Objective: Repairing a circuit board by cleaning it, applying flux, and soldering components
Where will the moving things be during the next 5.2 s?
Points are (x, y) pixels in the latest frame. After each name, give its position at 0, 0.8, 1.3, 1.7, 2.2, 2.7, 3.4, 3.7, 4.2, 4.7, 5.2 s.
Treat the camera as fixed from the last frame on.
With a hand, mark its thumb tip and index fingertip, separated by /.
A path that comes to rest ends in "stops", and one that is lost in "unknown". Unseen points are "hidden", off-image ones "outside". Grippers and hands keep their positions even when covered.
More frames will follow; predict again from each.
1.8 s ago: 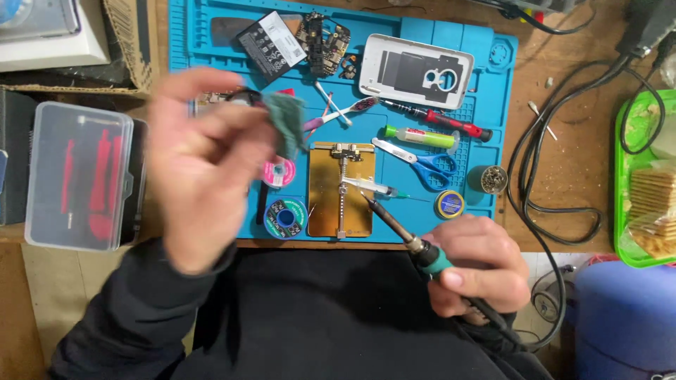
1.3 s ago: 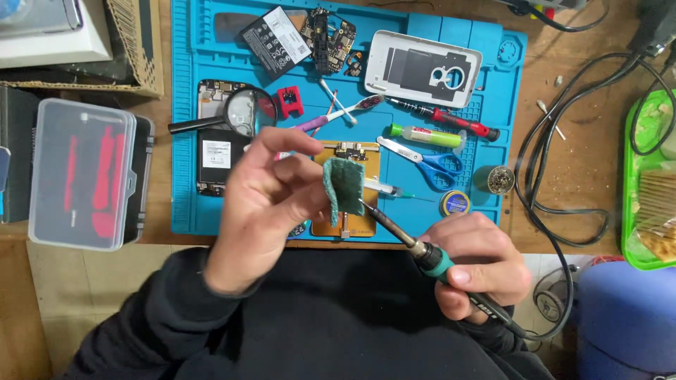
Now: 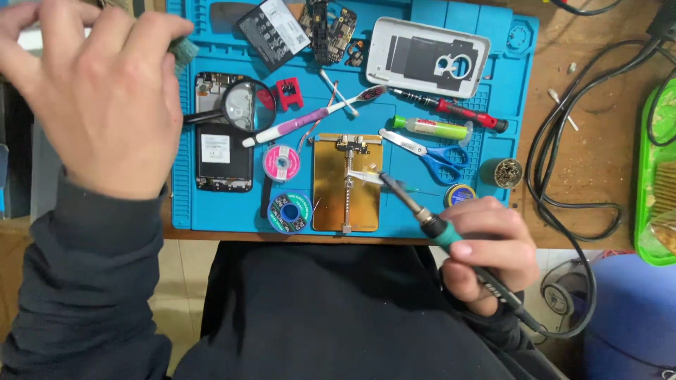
green cleaning sponge: (182, 53) (195, 64) stops
soldering iron with green grip: (446, 236) (480, 218) (410, 205) (422, 201) (415, 205) (457, 188) (437, 191) (435, 196) (436, 200) (444, 216) (438, 202)
blue solder wire spool: (288, 213) (288, 206) (344, 209) (353, 196) (337, 189) (308, 134) (312, 105) stops
left hand: (151, 37)/(177, 27) (314, 213)/(314, 199) (373, 243)/(369, 239) (372, 233)/(365, 233) (361, 223)/(352, 217) (331, 149)/(330, 158) (322, 139)/(335, 148) (322, 138)/(333, 149) (321, 138)/(334, 149) (324, 137)/(335, 148) (334, 140)/(335, 148)
right hand: (457, 266)/(460, 251) (486, 236)/(445, 211) (389, 240)/(398, 235) (383, 238)/(412, 228) (381, 230)/(404, 234) (475, 217)/(481, 194) (455, 201)/(470, 194) (452, 213)/(464, 193) (459, 217)/(467, 198) (467, 234)/(468, 212) (461, 225)/(466, 200)

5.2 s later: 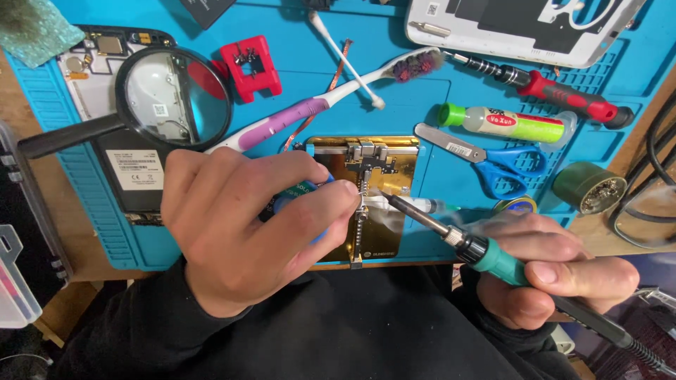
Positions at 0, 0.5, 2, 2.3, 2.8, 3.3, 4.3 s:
soldering iron with green grip: (496, 260) (499, 263) (491, 255) (488, 253) (486, 253) (490, 252) (485, 249)
blue solder wire spool: (302, 206) (302, 207) (293, 249) (292, 246) stops
left hand: (344, 164)/(346, 194) (326, 164)/(349, 193) (328, 243)/(335, 257) (325, 239)/(336, 253) (323, 237)/(334, 252) (330, 239)/(337, 251) (332, 233)/(340, 248)
right hand: (530, 308)/(546, 274) (536, 304)/(551, 276) (518, 296)/(531, 263) (514, 295)/(532, 269) (513, 293)/(530, 265) (517, 291)/(534, 265) (517, 288)/(528, 265)

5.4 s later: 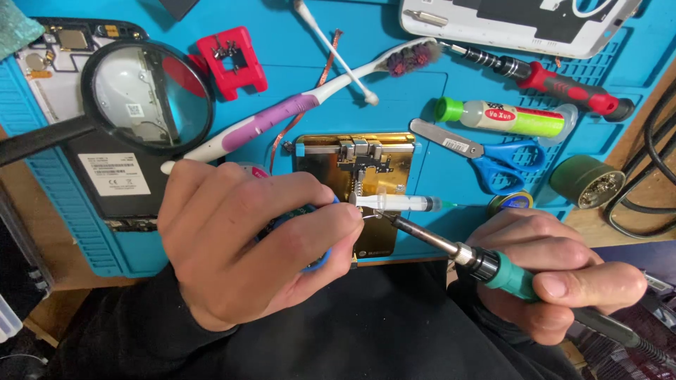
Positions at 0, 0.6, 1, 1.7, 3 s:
soldering iron with green grip: (509, 277) (508, 277) (507, 277) (493, 248) (491, 246)
blue solder wire spool: (301, 230) (303, 227) (302, 226) (307, 243) (311, 241)
left hand: (338, 197)/(349, 219) (330, 190)/(350, 216) (332, 191)/(351, 217) (338, 214)/(348, 235) (338, 211)/(351, 235)
right hand: (540, 315)/(551, 283) (538, 314)/(554, 286) (545, 283)/(495, 266) (522, 292)/(539, 261) (526, 285)/(540, 264)

